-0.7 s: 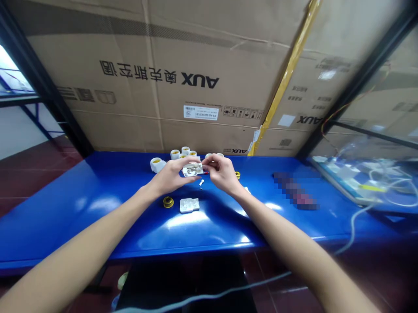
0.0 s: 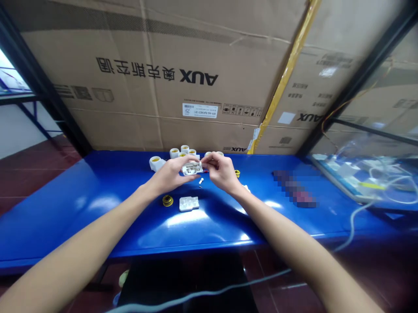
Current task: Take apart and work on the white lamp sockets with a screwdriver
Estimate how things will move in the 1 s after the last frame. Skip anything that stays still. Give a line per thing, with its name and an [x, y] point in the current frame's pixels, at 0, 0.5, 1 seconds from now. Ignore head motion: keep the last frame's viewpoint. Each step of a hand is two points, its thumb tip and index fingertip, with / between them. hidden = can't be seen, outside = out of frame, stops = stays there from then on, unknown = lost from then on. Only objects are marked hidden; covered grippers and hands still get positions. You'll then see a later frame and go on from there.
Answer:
white lamp socket body: [191, 169] [191, 170] [183, 160]
left hand: [199, 176]/[200, 164] [199, 176]/[201, 165] [193, 166]/[191, 155]
right hand: [205, 164]/[202, 166] [201, 166]/[202, 166] [207, 176]/[200, 178]

